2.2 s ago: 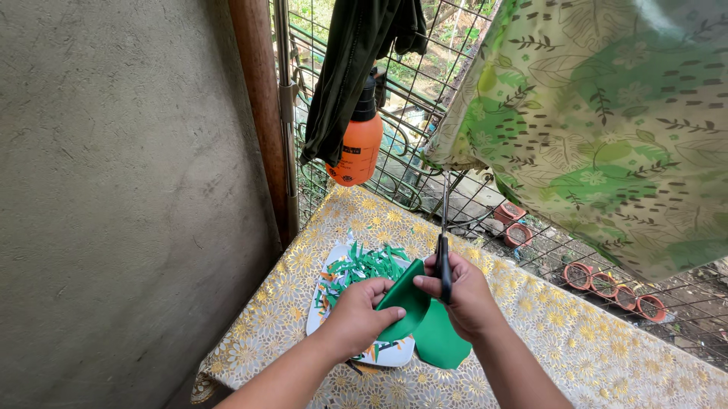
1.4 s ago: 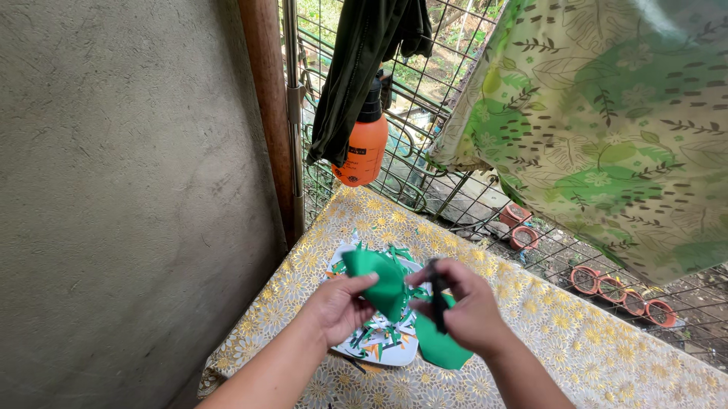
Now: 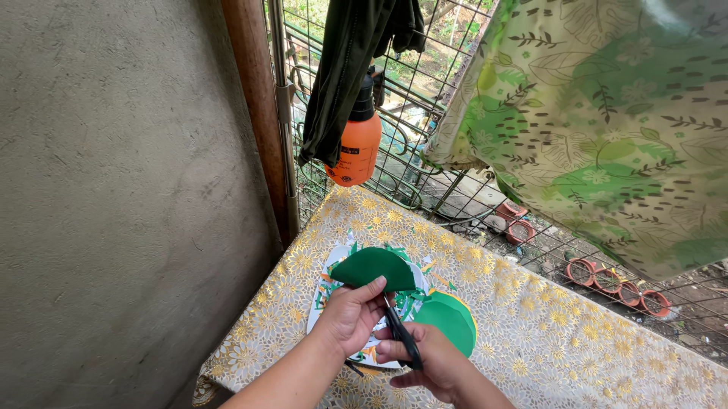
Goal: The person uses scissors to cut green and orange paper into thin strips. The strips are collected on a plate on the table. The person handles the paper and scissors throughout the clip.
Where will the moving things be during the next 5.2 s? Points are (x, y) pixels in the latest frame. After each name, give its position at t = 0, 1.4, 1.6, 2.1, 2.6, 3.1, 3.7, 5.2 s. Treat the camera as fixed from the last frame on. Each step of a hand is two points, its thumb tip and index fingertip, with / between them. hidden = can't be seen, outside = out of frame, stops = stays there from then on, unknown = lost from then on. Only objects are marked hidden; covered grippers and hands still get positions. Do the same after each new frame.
black-handled scissors: (396, 325) (395, 305) (397, 310) (395, 316) (401, 313) (394, 309) (430, 250) (405, 321)
folded green paper piece: (373, 269) (347, 258) (349, 261) (351, 264) (349, 265) (349, 264) (366, 281) (360, 279)
left hand: (380, 280)/(383, 277) (361, 270)/(360, 268) (363, 273)/(361, 273) (367, 276)/(364, 277) (364, 278)/(361, 279) (369, 278)/(366, 279) (386, 294)/(382, 290) (356, 290)/(355, 285)
right hand: (384, 339)/(377, 337) (389, 319)/(388, 337) (385, 324)/(389, 344) (384, 329)/(386, 344) (390, 331)/(392, 341) (383, 327)/(389, 341) (401, 283)/(409, 271) (397, 346)/(405, 355)

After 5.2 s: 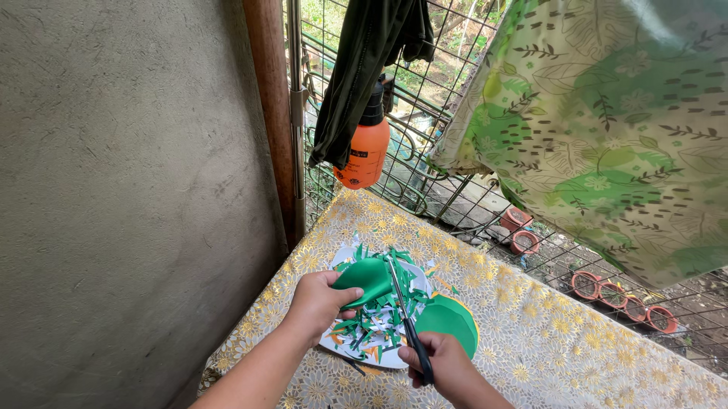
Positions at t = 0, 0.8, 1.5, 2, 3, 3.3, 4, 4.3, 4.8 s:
black-handled scissors: (408, 324) (404, 323) (410, 317) (417, 306) (427, 313) (411, 308) (408, 292) (415, 296) (407, 289)
folded green paper piece: (365, 279) (367, 279) (368, 283) (381, 272) (374, 266) (379, 258) (378, 249) (374, 244) (382, 248)
left hand: (361, 291)/(360, 286) (367, 290)/(365, 283) (364, 297)/(365, 288) (373, 284)/(368, 235) (368, 278)/(345, 215) (380, 269)/(344, 220) (386, 259)/(346, 215) (380, 253)/(358, 226) (390, 254)/(382, 250)
right hand: (400, 347)/(408, 357) (395, 350)/(403, 363) (406, 341)/(420, 354) (414, 330)/(422, 338) (419, 341)/(424, 345) (403, 324)/(402, 335) (400, 307)/(408, 325) (402, 314)/(404, 325) (396, 302)/(402, 318)

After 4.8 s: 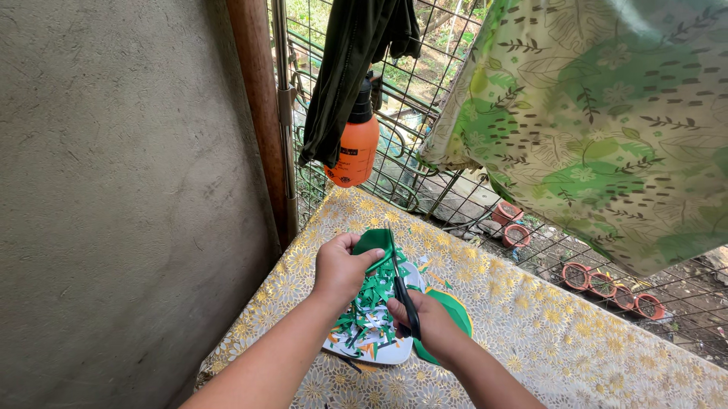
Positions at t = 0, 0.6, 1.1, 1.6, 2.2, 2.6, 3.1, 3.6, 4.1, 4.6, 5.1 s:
black-handled scissors: (400, 286) (407, 294) (416, 296) (415, 300) (423, 292) (445, 219) (407, 300) (404, 309) (404, 308) (403, 305) (409, 303)
folded green paper piece: (374, 247) (374, 253) (372, 257) (369, 261) (374, 269) (396, 259) (370, 251) (368, 265) (369, 266) (368, 261) (371, 270)
left hand: (382, 252)/(375, 248) (378, 263)/(361, 229) (378, 272)/(348, 222) (374, 274)/(342, 213) (376, 281)/(345, 212) (397, 259)/(397, 246) (366, 256)/(366, 259) (365, 270)/(364, 273) (367, 269)/(366, 271) (369, 267)/(363, 250) (368, 275)/(344, 209)
right hand: (389, 300)/(396, 315) (397, 314)/(401, 323) (404, 319)/(410, 328) (405, 329)/(416, 332) (412, 317)/(420, 318) (413, 255)/(422, 243) (392, 317)/(394, 324) (394, 329)/(398, 338) (392, 329)/(403, 341) (395, 326)/(410, 342) (403, 326)/(421, 336)

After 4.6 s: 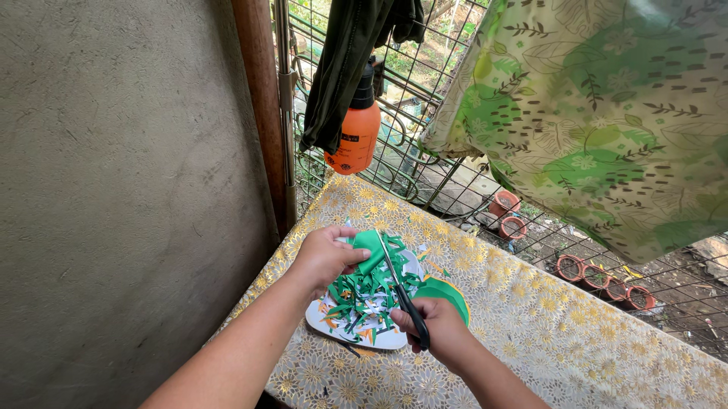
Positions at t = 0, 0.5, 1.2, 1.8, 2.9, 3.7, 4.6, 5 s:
black-handled scissors: (402, 293) (408, 291) (412, 294) (413, 280) (405, 289) (384, 300) (415, 217) (411, 229)
folded green paper piece: (367, 249) (371, 257) (369, 257) (380, 244) (367, 248) (368, 250) (404, 273) (406, 283)
left hand: (368, 254)/(363, 238) (368, 263)/(344, 197) (365, 261)/(342, 187) (379, 244)/(371, 230) (359, 243)/(355, 245) (365, 250)/(360, 252) (390, 270)/(392, 266) (393, 282)/(394, 273)
right hand: (394, 313)/(408, 329) (402, 313)/(419, 323) (402, 319)/(416, 326) (399, 301)/(402, 309) (391, 311)/(394, 315) (370, 320)/(376, 326) (405, 264)/(408, 252) (401, 275)/(405, 262)

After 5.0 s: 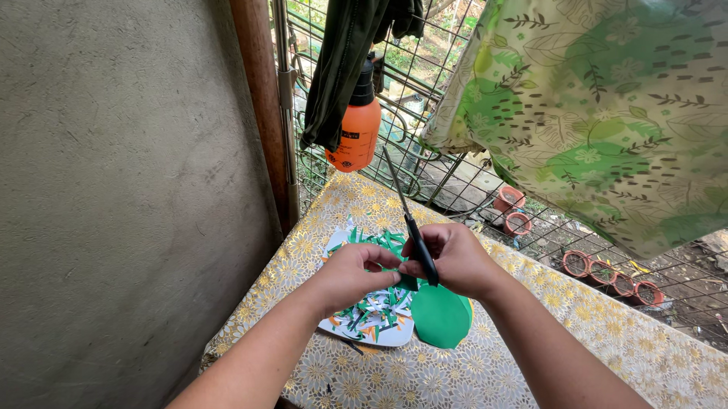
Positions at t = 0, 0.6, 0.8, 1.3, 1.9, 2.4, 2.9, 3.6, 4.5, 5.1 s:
black-handled scissors: (412, 225) (398, 286) (399, 282) (414, 322) (433, 315) (431, 307) (421, 316) (369, 291) (362, 291) (366, 283)
folded green paper piece: (407, 279) (381, 226) (383, 238) hidden hidden hidden hidden hidden hidden hidden
green paper circle: (441, 315) (441, 315) (441, 315) (441, 315) (441, 315) (441, 315) (441, 315) (440, 306) (433, 337) (437, 342)
layered orange and green paper circles: hidden hidden hidden hidden hidden hidden hidden (449, 286) (449, 297) (445, 306)
left hand: (395, 279)/(396, 270) (376, 235)/(375, 237) (381, 248)/(378, 249) (374, 275)/(367, 272) (368, 281)/(366, 270) (345, 305)/(348, 298) (417, 314)/(400, 298) (384, 289)/(385, 290) (375, 284)/(379, 286) (378, 276)/(381, 278)
right hand: (403, 272)/(406, 259) (388, 309)/(386, 309) (392, 305)/(395, 315) (398, 335)/(405, 337) (422, 349)/(451, 314) (443, 330)/(449, 311) (421, 329)/(416, 315) (426, 347)/(434, 290) (449, 323)/(460, 324) (448, 336)/(454, 311)

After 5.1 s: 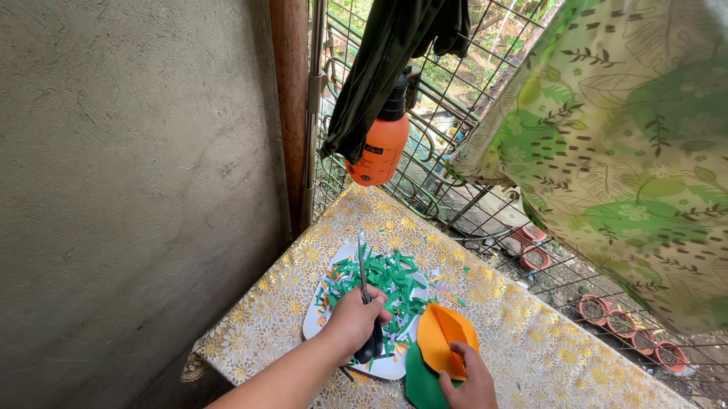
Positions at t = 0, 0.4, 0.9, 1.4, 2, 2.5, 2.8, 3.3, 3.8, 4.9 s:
black-handled scissors: (367, 304) (384, 323) (421, 330) (419, 326) (429, 323) (416, 330) (411, 328) (394, 321) (397, 299) (388, 317)
layered orange and green paper circles: (447, 340) (449, 339) (445, 325) (452, 311) (475, 324) (470, 329) (468, 324) (441, 299) (427, 303) (416, 343)
left hand: (381, 300)/(384, 302) (400, 320)/(407, 327) (443, 335)/(436, 329) (445, 320)/(445, 320) (455, 316)/(455, 322) (448, 322)/(459, 314) (438, 310)/(448, 291) (436, 301)/(435, 292) (439, 301)/(439, 294) (423, 334)/(417, 323)
right hand: (446, 372)/(456, 346) (471, 332)/(479, 316) (455, 331)/(469, 293) (451, 334)/(475, 295) (541, 327)/(588, 294) (576, 289)/(576, 275) (500, 314)/(511, 279) (512, 308)/(530, 297) (448, 300)/(450, 292) (473, 315)/(453, 315)

